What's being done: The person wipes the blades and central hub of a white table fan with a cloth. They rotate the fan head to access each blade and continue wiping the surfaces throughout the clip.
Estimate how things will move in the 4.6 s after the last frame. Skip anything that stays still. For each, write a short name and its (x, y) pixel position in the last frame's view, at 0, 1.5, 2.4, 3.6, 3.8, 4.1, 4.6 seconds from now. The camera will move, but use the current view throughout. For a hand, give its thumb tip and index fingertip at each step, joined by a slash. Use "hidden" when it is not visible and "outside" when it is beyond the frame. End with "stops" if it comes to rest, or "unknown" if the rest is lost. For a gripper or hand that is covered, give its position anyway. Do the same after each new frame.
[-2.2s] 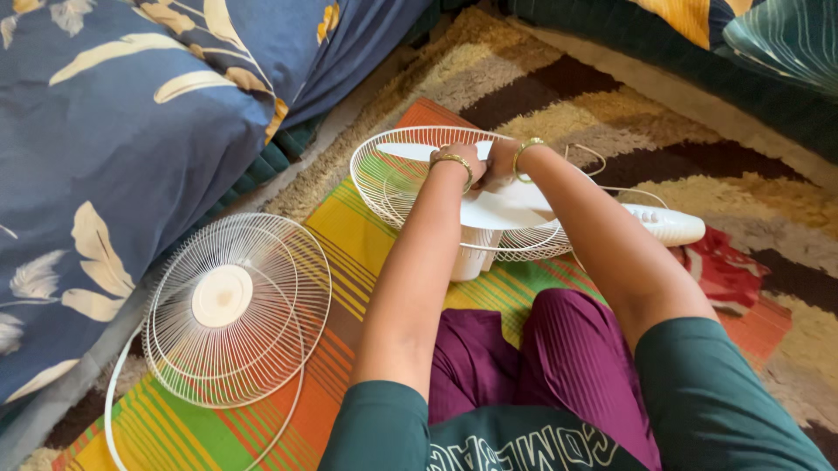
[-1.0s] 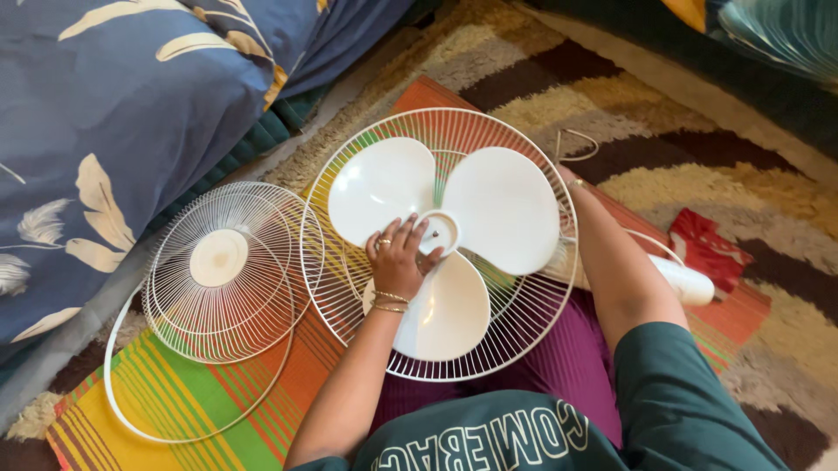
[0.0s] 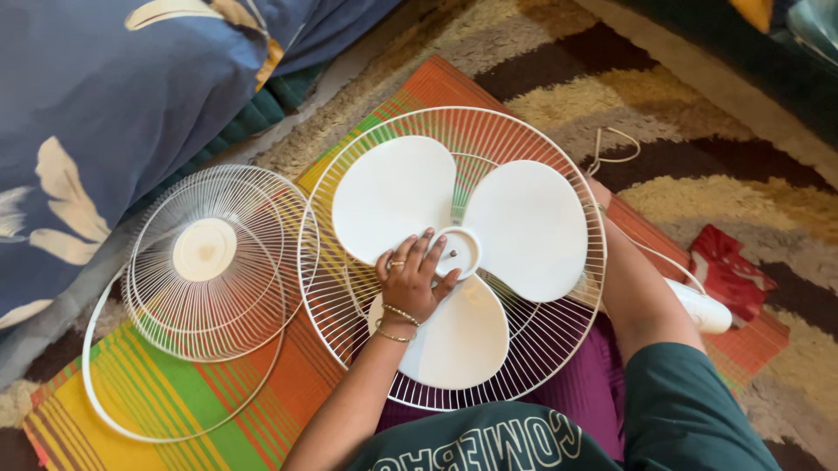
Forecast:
round white blade cap: hidden (664, 141) (456, 257) stops
small off-white cloth: hidden (643, 182) hidden (493, 277) stops
right hand: (550, 190)/(557, 191) (667, 159)/(658, 144) (462, 275)/(466, 250) (500, 250)/(491, 263) (507, 252)/(498, 272) (505, 251)/(481, 260) (494, 254)/(482, 239)

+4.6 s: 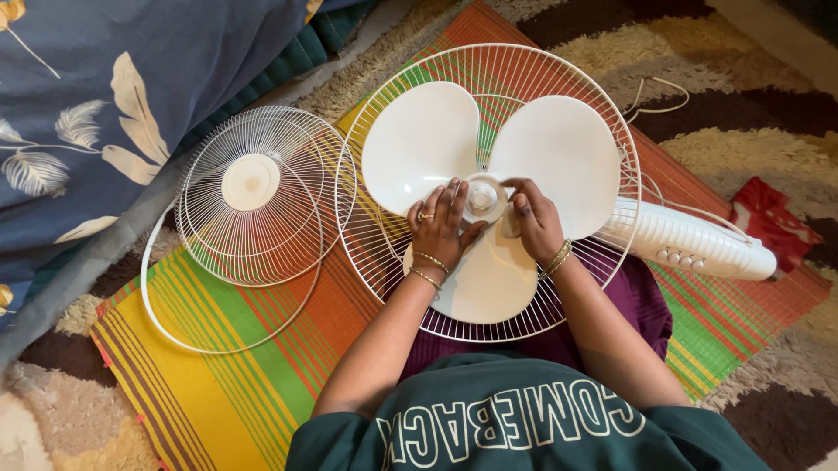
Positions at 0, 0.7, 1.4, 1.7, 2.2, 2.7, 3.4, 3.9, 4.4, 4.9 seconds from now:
round white blade cap: (482, 198) (484, 196) (484, 195) (489, 187) (492, 189) (486, 190) (497, 188) (498, 185) stops
left hand: (485, 222)/(463, 184) (485, 224)/(469, 185) (481, 211)/(473, 185) (490, 203)/(472, 190) (494, 199)/(473, 183) (494, 198)/(469, 213) (498, 196)/(476, 180) (492, 188)/(475, 180) (478, 180)/(473, 182) (480, 180)/(470, 182)
right hand: (516, 194)/(506, 183) (517, 187)/(508, 174) (509, 187)/(497, 176) (504, 191)/(503, 175) (507, 194)/(500, 179) (508, 195)/(500, 181) (514, 199)/(514, 193) (526, 141)/(517, 112) (524, 150)/(523, 145) (533, 182)/(547, 181)

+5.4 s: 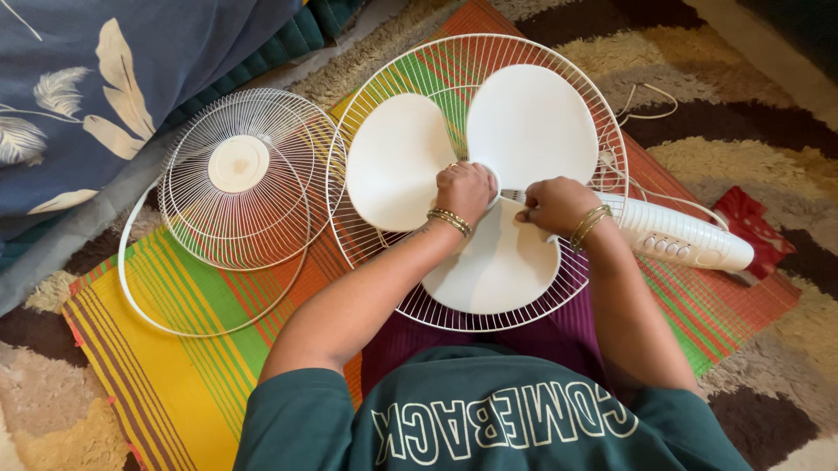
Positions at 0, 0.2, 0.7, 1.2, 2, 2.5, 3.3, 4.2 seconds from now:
small off-white cloth: hidden hidden hidden (542, 171) (517, 204) (599, 156) (604, 166) (598, 229)
left hand: (478, 174)/(463, 179) (482, 171)/(464, 181) (499, 175)/(476, 164) (507, 174)/(483, 158) (503, 170)/(481, 161) (503, 170)/(482, 161) (505, 168)/(481, 159) (505, 172)/(478, 167)
right hand: (518, 219)/(534, 212) (490, 241)/(511, 234) (458, 253)/(466, 246) (479, 221)/(528, 182) (473, 266)/(503, 217) (527, 213)/(580, 168) (524, 222)/(581, 179) (529, 238)/(579, 221)

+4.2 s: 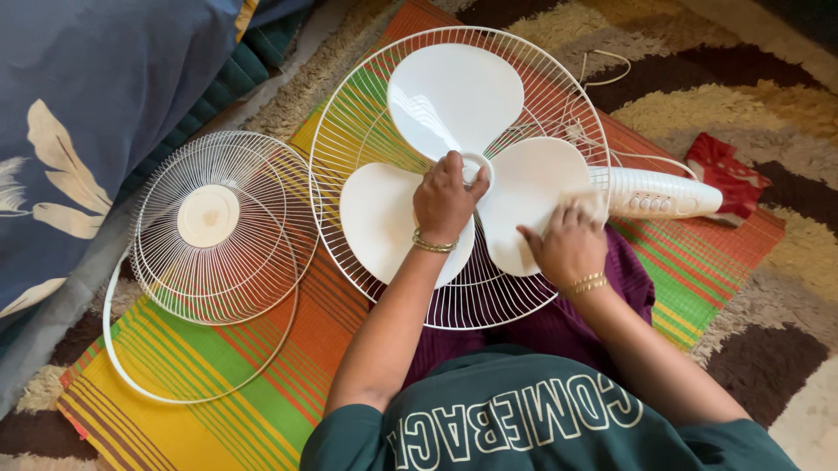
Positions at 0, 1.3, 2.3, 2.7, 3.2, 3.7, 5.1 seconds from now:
small off-white cloth: (585, 205) (504, 219) (546, 180) (563, 164) (542, 156) hidden (570, 162)
left hand: (483, 169)/(456, 169) (481, 184)/(463, 173) (474, 194)/(469, 165) (469, 198)/(469, 174) (468, 201)/(470, 175) (466, 191)/(475, 167) (475, 177)/(452, 147)
right hand: (520, 228)/(565, 202) (486, 266)/(488, 230) (498, 221)/(488, 182) (547, 164)/(594, 131) (532, 163)/(576, 127) (483, 147)/(498, 152) (562, 161)/(600, 132)

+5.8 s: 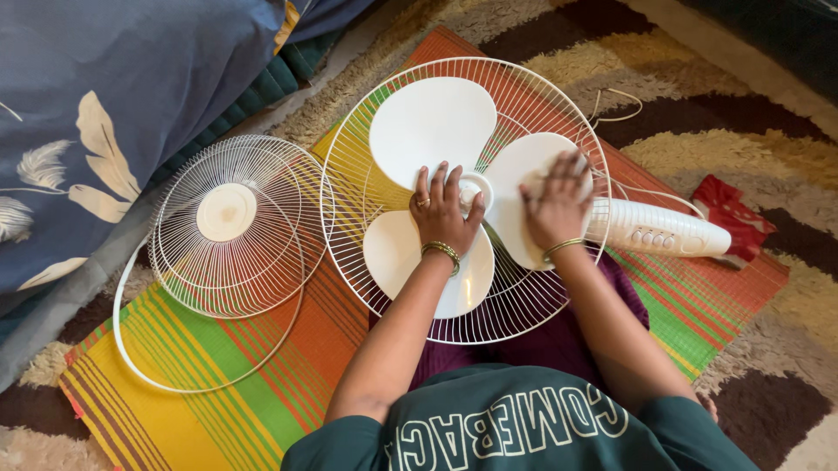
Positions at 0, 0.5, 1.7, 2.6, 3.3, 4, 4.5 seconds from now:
white table fan: (469, 198) (469, 197) (469, 198) (466, 194) (482, 198) (488, 193) (487, 193)
small off-white cloth: (538, 184) (563, 165) (485, 167) (496, 167) (506, 163) (513, 153) (514, 162)
left hand: (479, 197)/(458, 170) (479, 199)/(458, 170) (479, 200)/(457, 172) (474, 189)/(451, 164) (488, 192)/(461, 164) (496, 182)/(468, 158) (498, 181)/(469, 154)
right hand: (523, 184)/(565, 154) (544, 172)/(599, 142) (491, 208)/(500, 169) (491, 224)/(499, 183) (501, 224)/(512, 181) (512, 207)/(519, 169) (503, 210)/(517, 183)

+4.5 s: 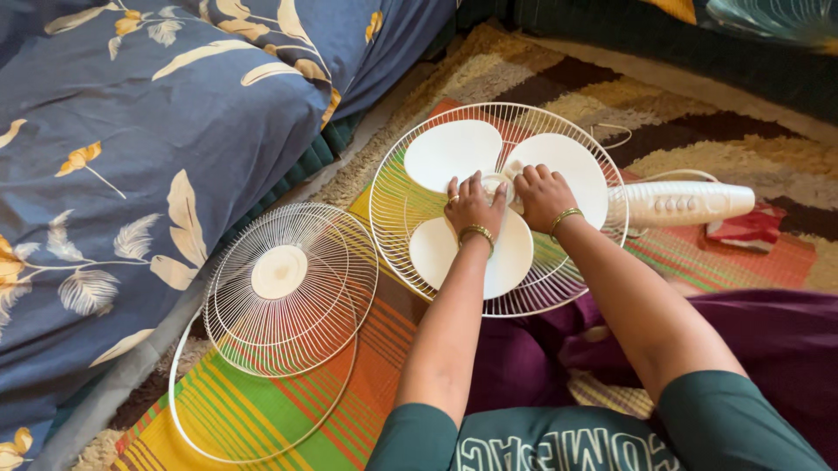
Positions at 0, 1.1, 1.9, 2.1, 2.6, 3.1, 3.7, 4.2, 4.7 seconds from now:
white table fan: (498, 200) (481, 211) (484, 212) (482, 213) (481, 214) (483, 208) (481, 211) (483, 210) (474, 215)
round white blade cap: (495, 187) (495, 187) (495, 187) (495, 187) (495, 187) (495, 187) (495, 187) (495, 187) (480, 206)
small off-white cloth: (515, 170) (496, 200) (520, 227) (521, 217) (533, 157) (551, 133) hidden hidden (539, 117)
left hand: (504, 188)/(477, 174) (476, 218)/(461, 200) (483, 226)/(469, 203) (486, 228)/(470, 204) (480, 230)/(467, 209) (478, 222)/(470, 198) (474, 229)/(467, 204) (480, 228)/(471, 205) (474, 213)/(463, 219)
right hand: (513, 210)/(520, 188) (497, 222)/(502, 196) (512, 231)/(514, 221) (513, 214)/(519, 207) (529, 168)/(535, 155) (549, 126)/(557, 124) (547, 177)/(543, 190) (552, 181)/(553, 185) (546, 122)/(560, 124)

